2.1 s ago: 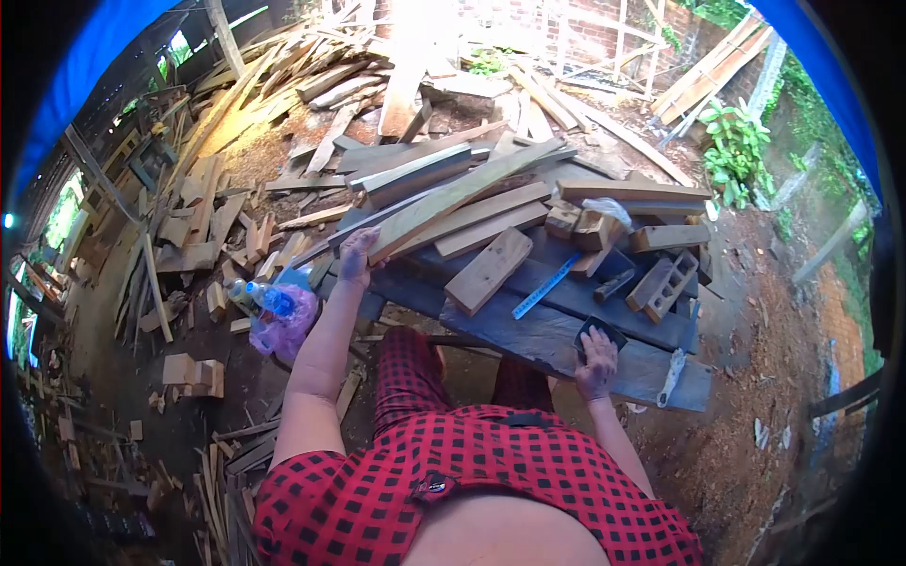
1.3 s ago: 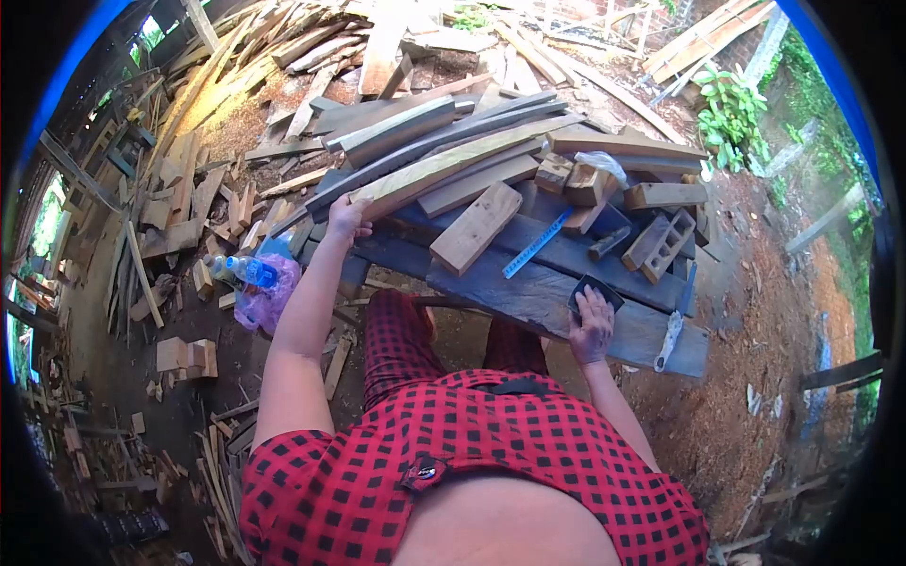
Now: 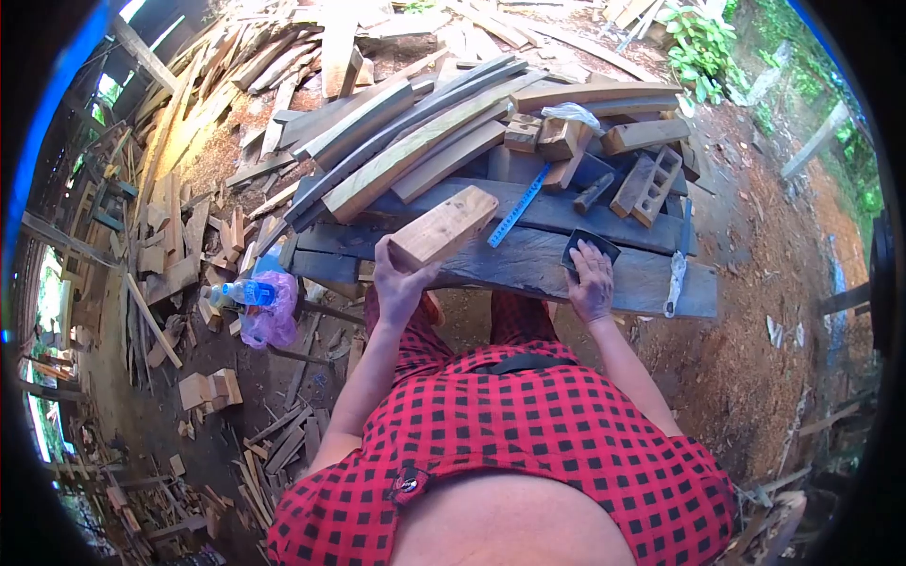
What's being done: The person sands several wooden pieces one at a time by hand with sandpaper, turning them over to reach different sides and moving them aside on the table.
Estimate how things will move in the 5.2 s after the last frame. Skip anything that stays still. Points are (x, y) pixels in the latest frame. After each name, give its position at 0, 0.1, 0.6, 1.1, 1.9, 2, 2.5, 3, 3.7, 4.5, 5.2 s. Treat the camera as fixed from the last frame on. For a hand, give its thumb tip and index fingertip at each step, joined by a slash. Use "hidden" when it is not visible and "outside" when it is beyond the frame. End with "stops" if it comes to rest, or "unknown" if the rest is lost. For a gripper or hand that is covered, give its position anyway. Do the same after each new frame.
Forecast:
short rectangular wooden block: (443, 228) (446, 238) (487, 266) (483, 271) (487, 265) (489, 264) (491, 263) (496, 261) (484, 277) (485, 261) (493, 263)
black sandpaper: (590, 250) (591, 250) (539, 234) (530, 232) (464, 273) (469, 259) (467, 279) (465, 277) (518, 259) (524, 228) (535, 239)
left hand: (440, 265)/(404, 236) (439, 276)/(404, 245) (478, 304)/(450, 261) (480, 305)/(452, 265) (476, 310)/(447, 266) (477, 309)/(447, 266) (479, 309)/(449, 268) (479, 310)/(450, 268) (486, 309)/(456, 274) (479, 286)/(460, 286) (479, 287)/(463, 286)
right hand: (569, 272)/(575, 249) (569, 271)/(575, 250) (534, 244)/(538, 225) (520, 235)/(521, 221) (471, 296)/(462, 271) (470, 295)/(459, 270) (470, 314)/(454, 291) (465, 310)/(451, 287) (510, 273)/(503, 250) (504, 255)/(503, 230) (518, 271)/(512, 249)

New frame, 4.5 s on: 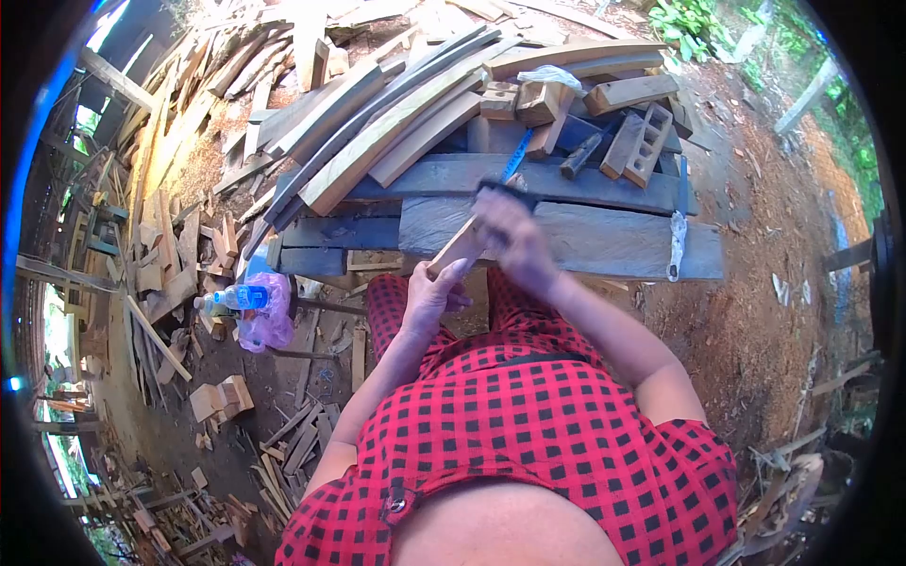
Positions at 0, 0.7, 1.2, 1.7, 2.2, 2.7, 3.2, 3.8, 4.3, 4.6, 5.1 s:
short rectangular wooden block: (467, 238) (476, 238) (510, 250) (510, 254) (497, 257) (462, 243) (472, 250) (477, 253) (476, 251) (483, 242) (513, 242)
black sandpaper: (505, 198) (519, 209) (551, 192) (559, 197) (563, 189) (481, 221) (516, 191) (522, 187) (516, 198) (532, 178) (491, 253)
left hand: (464, 265)/(446, 267) (464, 266)/(449, 266) (484, 302)/(493, 255) (480, 307)/(506, 286) (495, 302)/(472, 260) (444, 269)/(439, 264) (456, 280)/(444, 276) (457, 284)/(452, 280) (450, 284)/(454, 282) (456, 285)/(451, 276) (493, 301)/(440, 244)
right hand: (488, 229)/(483, 203) (504, 244)/(495, 222) (537, 210)/(534, 188) (537, 228)/(529, 208) (559, 210)/(556, 199) (490, 246)/(479, 219) (503, 220)/(495, 200) (496, 224)/(489, 201) (491, 235)/(484, 213) (511, 205)/(506, 185) (493, 282)/(473, 259)

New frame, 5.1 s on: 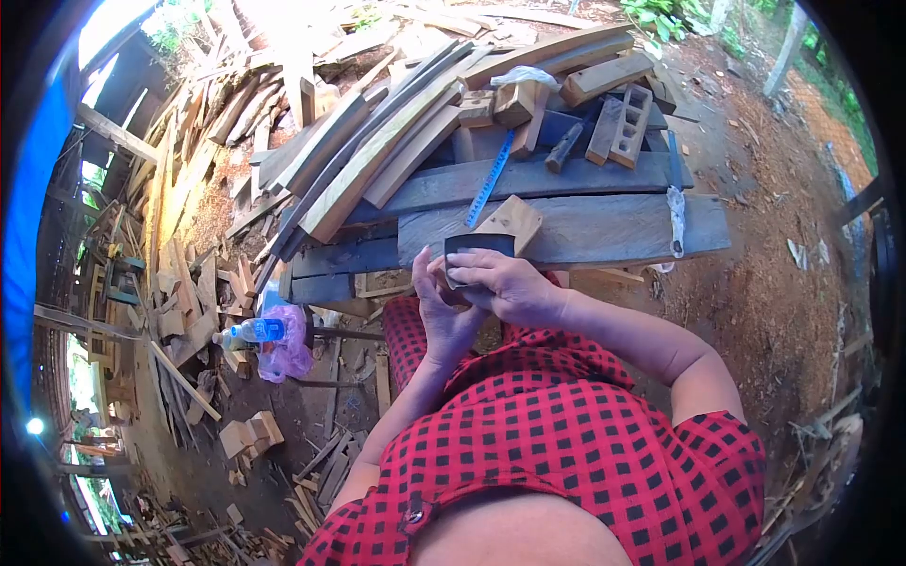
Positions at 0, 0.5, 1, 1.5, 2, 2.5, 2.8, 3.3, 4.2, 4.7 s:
short rectangular wooden block: (498, 238) (499, 236) (482, 220) (504, 194) (515, 176) (495, 217) (476, 246) (468, 245) (491, 264) (491, 261)
black sandpaper: (478, 252) (481, 252) (520, 213) (507, 151) (470, 172) (542, 216) (447, 247) (464, 240) (477, 252) (473, 258)
left hand: (487, 300)/(426, 249) (488, 307)/(433, 256) (503, 250)/(441, 184) (521, 210)/(478, 160) (515, 224)/(448, 163) (491, 261)/(435, 215) (479, 285)/(423, 250) (451, 281)/(413, 276) (477, 311)/(411, 271) (481, 307)/(420, 264)
right hand: (484, 280)/(461, 260) (483, 289)/(462, 270) (511, 227)/(497, 209) (506, 208)/(484, 187) (504, 200)/(477, 176) (532, 205)/(524, 203) (464, 269)/(444, 254) (475, 269)/(461, 247) (489, 271)/(473, 251) (483, 284)/(461, 265)

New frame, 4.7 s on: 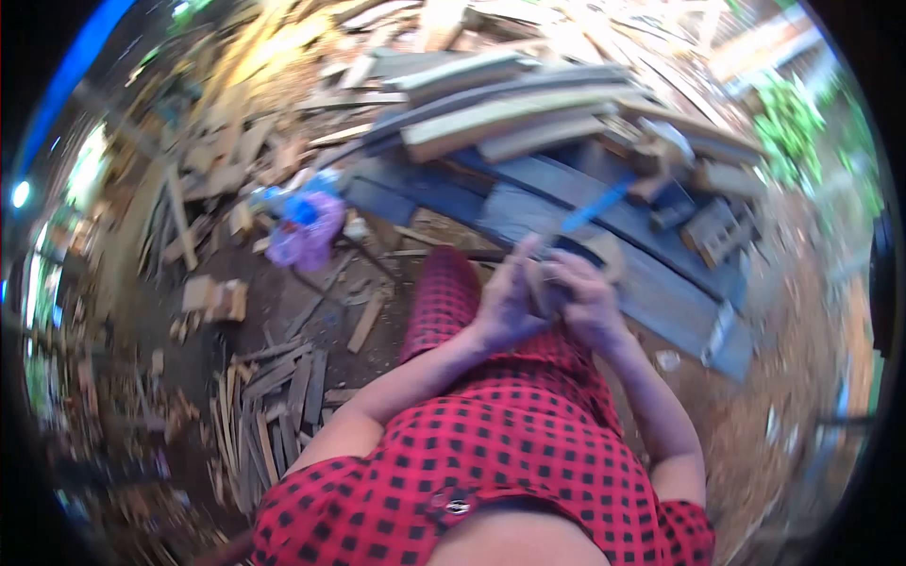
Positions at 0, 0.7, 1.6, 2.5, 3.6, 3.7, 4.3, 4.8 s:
short rectangular wooden block: (566, 272) (533, 194) (553, 165) stops
black sandpaper: (571, 262) (653, 264) (652, 266) (640, 250) stops
left hand: (550, 308)/(528, 238) (506, 212)/(493, 193) (588, 226)/(580, 179) (738, 438)/(725, 395) (759, 441)/(735, 391) (757, 442)/(731, 396) (754, 466)/(727, 423) outside/(763, 532)
right hand: (565, 289)/(556, 261) (632, 278)/(637, 259) (627, 276)/(635, 259) (633, 257)/(644, 259) stops

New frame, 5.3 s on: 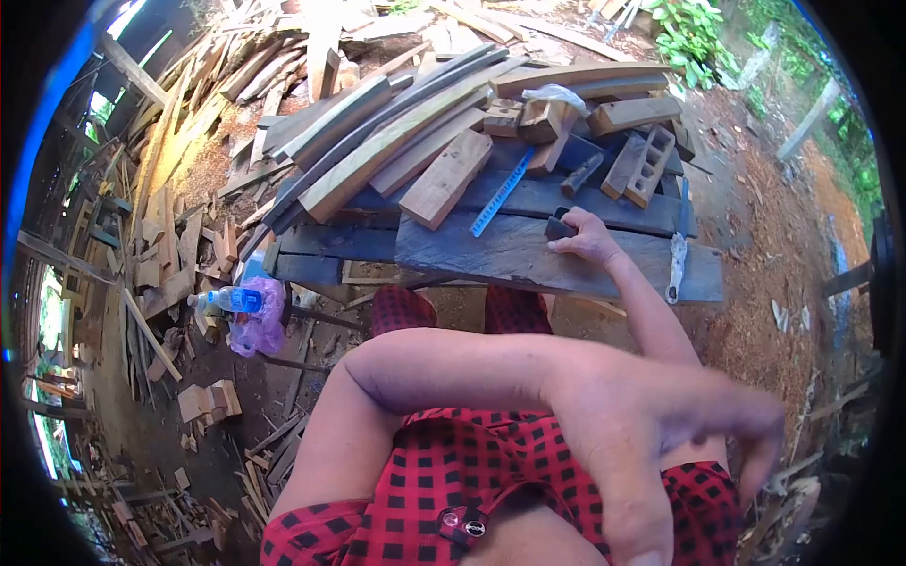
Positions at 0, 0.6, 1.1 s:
left hand: outside/(730, 499) (523, 143)/(491, 111) (546, 141)/(523, 108)

